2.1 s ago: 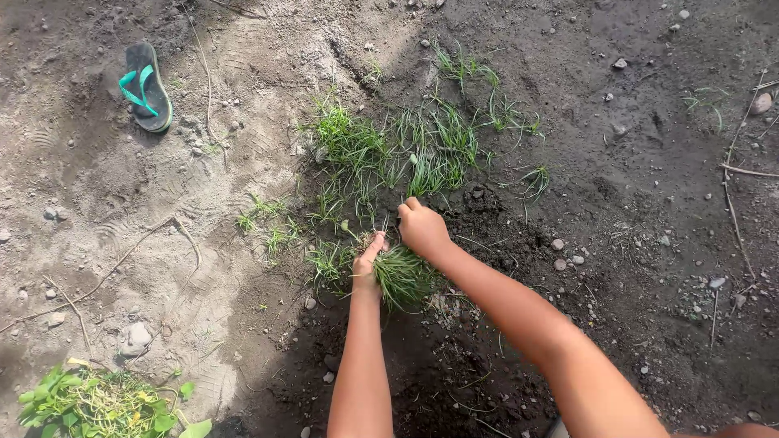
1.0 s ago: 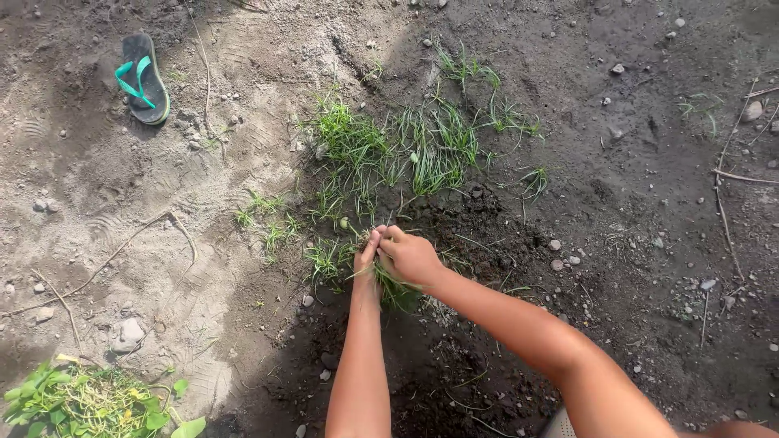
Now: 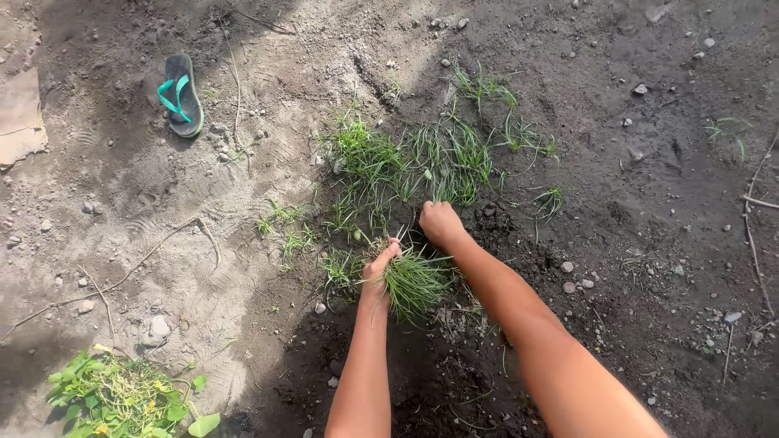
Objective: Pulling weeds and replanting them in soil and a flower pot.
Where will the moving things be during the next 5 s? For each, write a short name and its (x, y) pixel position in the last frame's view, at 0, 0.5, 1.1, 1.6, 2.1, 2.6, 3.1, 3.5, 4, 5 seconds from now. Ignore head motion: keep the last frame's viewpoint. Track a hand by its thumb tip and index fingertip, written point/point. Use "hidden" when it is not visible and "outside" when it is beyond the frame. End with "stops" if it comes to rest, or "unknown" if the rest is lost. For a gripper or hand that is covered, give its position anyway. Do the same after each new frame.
bunch of pulled grass weeds: (411, 280) (390, 299) (354, 371) outside outside outside (223, 378) (219, 348) (173, 331) (173, 331)
left hand: (393, 244)/(397, 240) (345, 238)/(369, 239) unknown
right hand: (429, 221)/(433, 220) (372, 240)/(376, 233) unknown

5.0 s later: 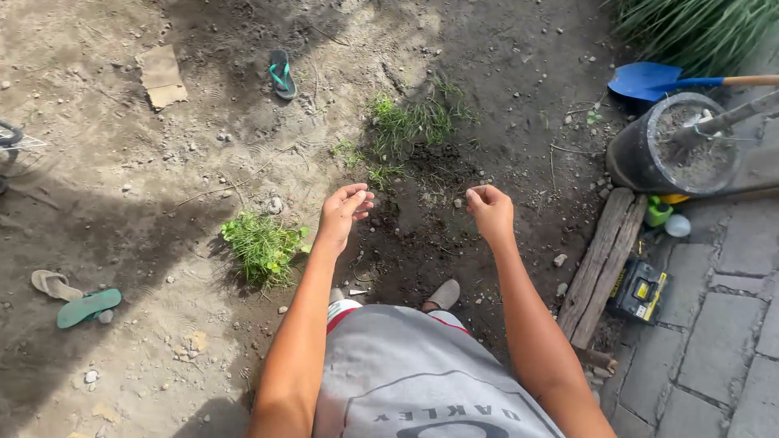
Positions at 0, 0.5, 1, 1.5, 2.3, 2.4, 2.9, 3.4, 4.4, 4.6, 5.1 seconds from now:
small rounded gray stone: (458, 203) (458, 203) (458, 203) (458, 203) (458, 203) (458, 191) (467, 184) stops
left hand: (362, 193)/(366, 188) (473, 148)/(476, 145) (487, 131)/(487, 131) (453, 154)/(452, 154) (430, 184)/(431, 183) (431, 185)/(432, 184) (425, 178)/(429, 178) (448, 198)/(439, 196) (432, 187)/(431, 188) (426, 185)/(426, 186) (425, 188)/(423, 186)
right hand: (471, 194)/(472, 191) (558, 168)/(557, 168) (544, 148)/(544, 150) (486, 161)/(487, 161) (455, 198)/(457, 196) (454, 191)/(456, 190) (445, 195)/(443, 188) (455, 184)/(455, 181) (451, 184)/(450, 183) (448, 187)/(446, 182) (444, 189)/(444, 188)

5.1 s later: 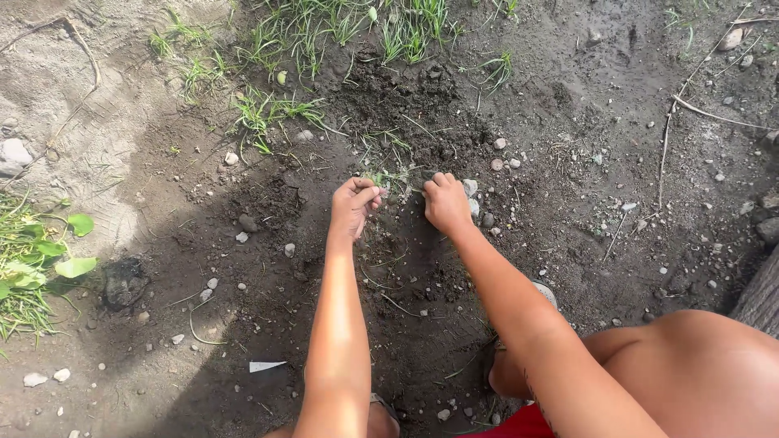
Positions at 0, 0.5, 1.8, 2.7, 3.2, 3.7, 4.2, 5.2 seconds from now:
small handful of grass scraps: (376, 191) (349, 200) (343, 217) (339, 210) (342, 226) (339, 226) (339, 228) (332, 226)
left hand: (375, 188)/(373, 182) (333, 187)/(346, 193) (309, 187)/(324, 200) (324, 186)/(339, 198) (308, 189)/(325, 206) (310, 186)/(326, 200) (315, 191)/(329, 203) (308, 193)/(327, 198)
right hand: (425, 195)/(427, 192) (359, 204)/(358, 202) (383, 192)/(384, 181) (350, 221)/(345, 210) (380, 193)/(387, 188) (400, 193)/(400, 183) (398, 195)/(396, 189) (364, 187)/(364, 180)

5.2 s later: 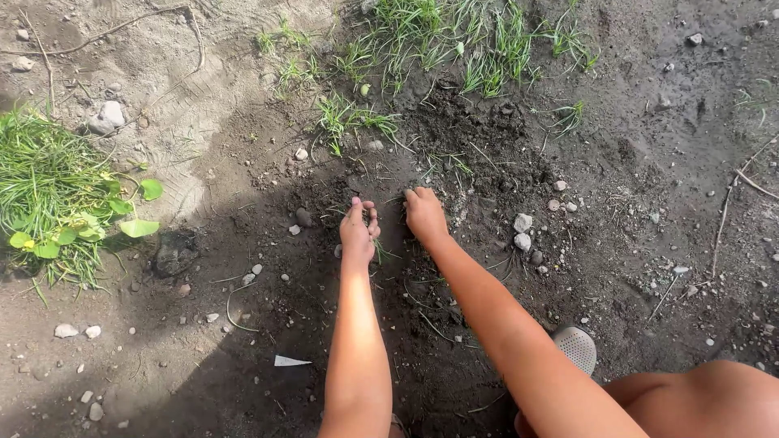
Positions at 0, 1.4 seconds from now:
left hand: (353, 198)/(370, 206) (371, 195)/(380, 213)
right hand: (406, 202)/(407, 194) (433, 179)/(445, 164)

